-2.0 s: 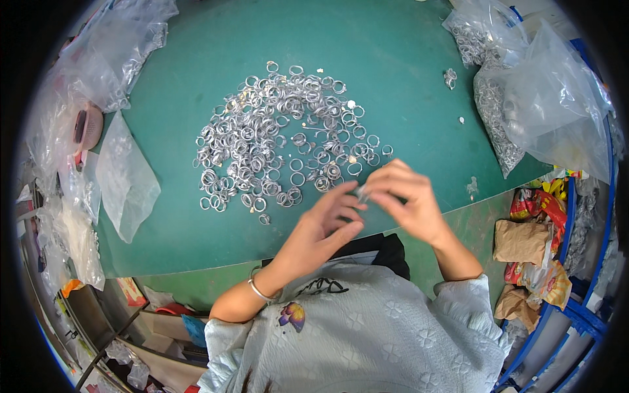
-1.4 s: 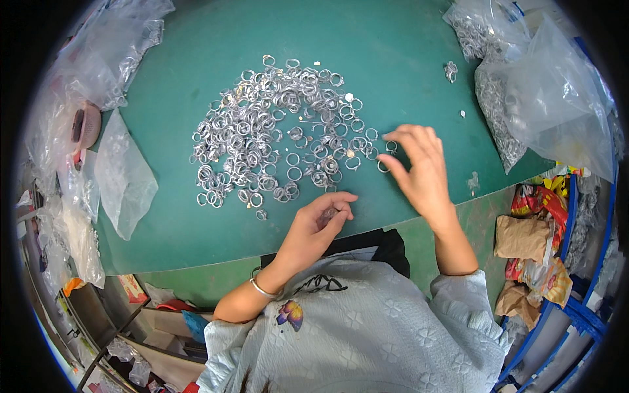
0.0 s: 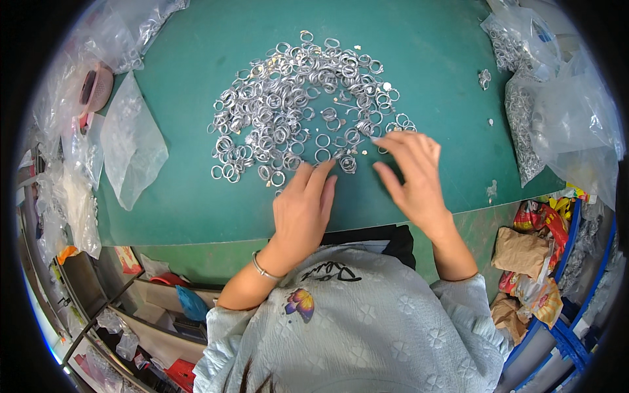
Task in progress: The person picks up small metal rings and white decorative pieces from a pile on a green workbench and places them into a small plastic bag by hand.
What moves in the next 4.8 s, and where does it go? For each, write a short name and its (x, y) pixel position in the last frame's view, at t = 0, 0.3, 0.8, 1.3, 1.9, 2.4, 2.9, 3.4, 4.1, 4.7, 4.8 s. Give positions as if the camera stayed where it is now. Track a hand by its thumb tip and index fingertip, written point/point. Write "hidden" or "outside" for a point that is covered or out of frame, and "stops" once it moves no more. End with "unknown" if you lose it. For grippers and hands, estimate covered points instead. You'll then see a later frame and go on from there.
left hand: (332, 181)/(334, 166) (326, 170)/(326, 161) (324, 183)/(324, 174) (339, 211)/(356, 218) (302, 191)/(301, 183) (292, 213)/(289, 206) (284, 206)/(275, 191) (288, 206)/(283, 191) (283, 185)/(292, 169) (272, 199)/(268, 186) (273, 201)/(269, 188)
right hand: (382, 165)/(382, 151) (409, 153)/(411, 141) (392, 161)/(396, 152) (341, 178)/(335, 163) (343, 182)/(339, 168) (317, 198)/(313, 169) (318, 200)/(312, 172) (342, 188)/(338, 166) (366, 147)/(363, 133) (374, 144)/(376, 135) (385, 145)/(388, 136)

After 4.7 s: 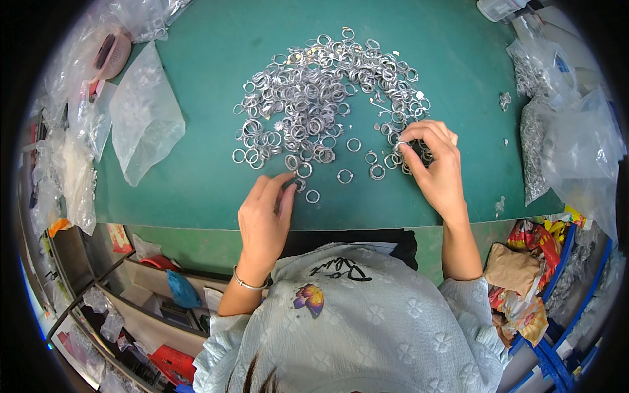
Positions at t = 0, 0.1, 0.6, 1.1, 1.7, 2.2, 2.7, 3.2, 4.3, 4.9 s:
handful of silver metal rings: hidden hidden hidden hidden (307, 214) (278, 191) (248, 167) (255, 174) (285, 190) (284, 199)
left hand: (292, 189)/(291, 176) (293, 192)/(291, 179) (292, 194)/(292, 182) (303, 196)/(299, 188) (292, 185)/(325, 187) (271, 166)/(261, 154) (253, 167)/(255, 156) (270, 171)/(270, 162) (281, 192)/(290, 155) (272, 169)/(300, 168)
right hand: (402, 148)/(406, 139) (412, 151)/(416, 142) (387, 148)/(386, 137) (366, 186)/(358, 174) (340, 187)/(331, 171) (317, 168)/(318, 160) (290, 148)/(280, 134) (302, 145)/(298, 136) (302, 169)/(300, 158) (299, 192)/(294, 178)

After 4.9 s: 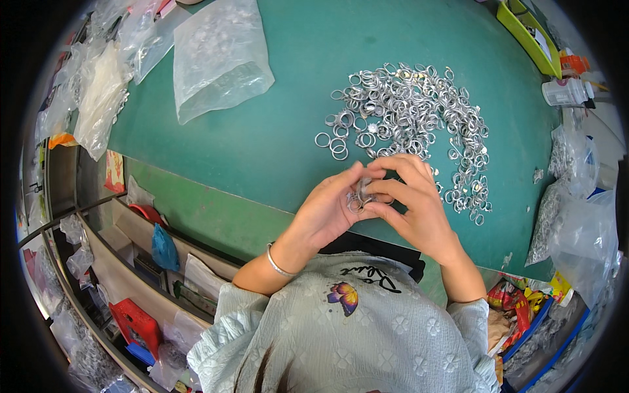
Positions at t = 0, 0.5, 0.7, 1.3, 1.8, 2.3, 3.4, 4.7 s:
handful of silver metal rings: (358, 197) (332, 147) (333, 146) (349, 176) (333, 178) (333, 125) (340, 165) (339, 179)
left hand: (356, 166)/(381, 175) (341, 144)/(340, 136) (345, 141)/(343, 135) (342, 155)/(357, 165) (330, 149)/(350, 161) (343, 124)/(344, 115) (357, 172)/(363, 155) (338, 143)/(360, 138)
right hand: (375, 196)/(378, 182) (368, 133)/(373, 126) (395, 137)/(399, 133) (372, 166)/(372, 145) (393, 137)/(389, 126) (374, 129)/(375, 117) (388, 155)/(391, 146) (362, 80)/(360, 73)

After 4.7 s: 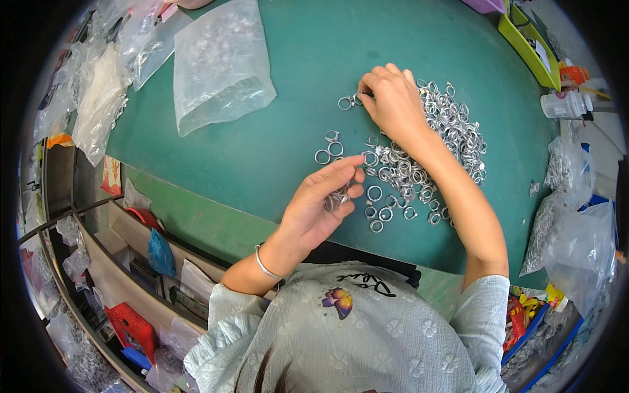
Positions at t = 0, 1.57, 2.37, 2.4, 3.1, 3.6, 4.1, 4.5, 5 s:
handful of silver metal rings: (338, 196) (359, 207) (368, 209) (369, 212) (400, 233) (399, 222) (400, 225) stops
left hand: (338, 161)/(360, 156) (362, 171)/(382, 184) (362, 174)/(388, 177) (366, 176)/(391, 180) (411, 204)/(419, 224) (413, 193)/(425, 194) (415, 202)/(427, 203) (404, 193)/(422, 213) (405, 200)/(422, 205)
right hand: (362, 96)/(361, 89) (416, 114)/(418, 105) (408, 162)/(413, 135) (412, 157)/(420, 128) (443, 115)/(446, 108) (448, 170)/(452, 162) (434, 100)/(442, 100) (439, 106)/(440, 107) (418, 162)/(416, 145)

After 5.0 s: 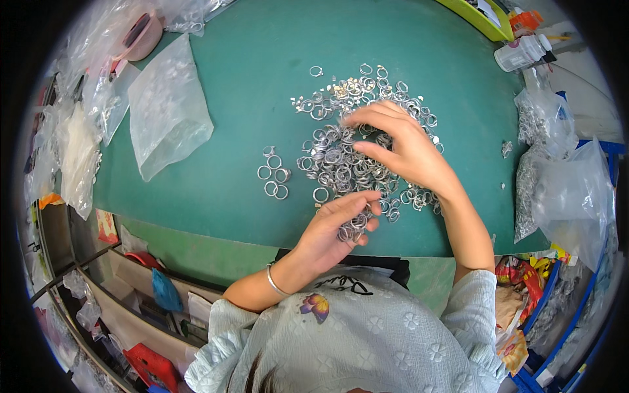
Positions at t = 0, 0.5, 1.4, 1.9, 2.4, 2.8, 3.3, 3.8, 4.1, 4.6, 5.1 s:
pile of silver metal rings: (369, 143) (375, 147) (378, 149) (377, 146) (377, 146) (377, 146) (373, 147) (377, 148) (382, 147) (374, 148) (371, 144)
handful of silver metal rings: (354, 225) (352, 235) (355, 244) (354, 249) (349, 247) (338, 234) (341, 258) (342, 253) (347, 252) (340, 257) (343, 262)
left hand: (353, 195)/(374, 196) (362, 208)/(379, 213) (372, 223)/(383, 233) (369, 221)/(383, 240) (363, 219)/(379, 229) (340, 203)/(361, 211) (358, 233)/(363, 252) (351, 223)/(357, 245) (358, 223)/(359, 245) (351, 236)/(358, 250) (354, 248)/(363, 257)
right hand: (356, 154)/(349, 138) (400, 163)/(397, 149) (403, 154)/(397, 137) (347, 160)/(337, 149) (344, 157)/(343, 152) (341, 170)/(333, 155) (380, 174)/(375, 167) (397, 176)/(397, 170) (373, 191)/(393, 149) (355, 181)/(363, 146) (323, 225)/(308, 201)

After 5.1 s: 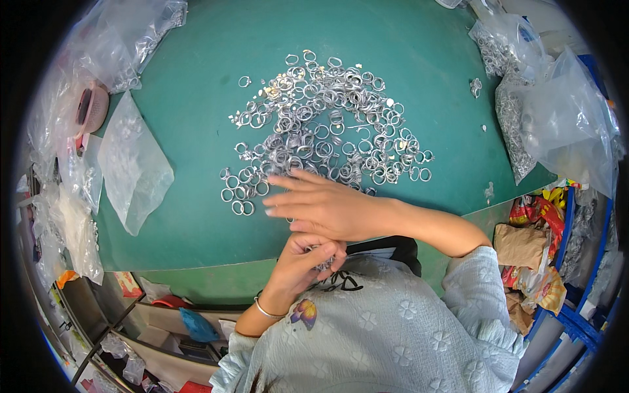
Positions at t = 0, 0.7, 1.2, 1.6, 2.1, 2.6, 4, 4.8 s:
handful of silver metal rings: (323, 260) (325, 250) (325, 249) (333, 249) (332, 246) (340, 239) stops
left hand: (329, 243)/(343, 250) (326, 224)/(348, 236) (327, 223)/(346, 233) (334, 220)/(350, 234) (334, 218)/(350, 235) (336, 209)/(362, 209) (327, 201)/(350, 219) (339, 208)/(354, 218)
right hand: (296, 228)/(274, 210) (349, 141)/(347, 133) (373, 151)/(361, 147) (337, 141)/(337, 94) (374, 186)/(363, 164) (360, 100)/(367, 97) (370, 127)/(371, 108) (354, 155)/(352, 136)

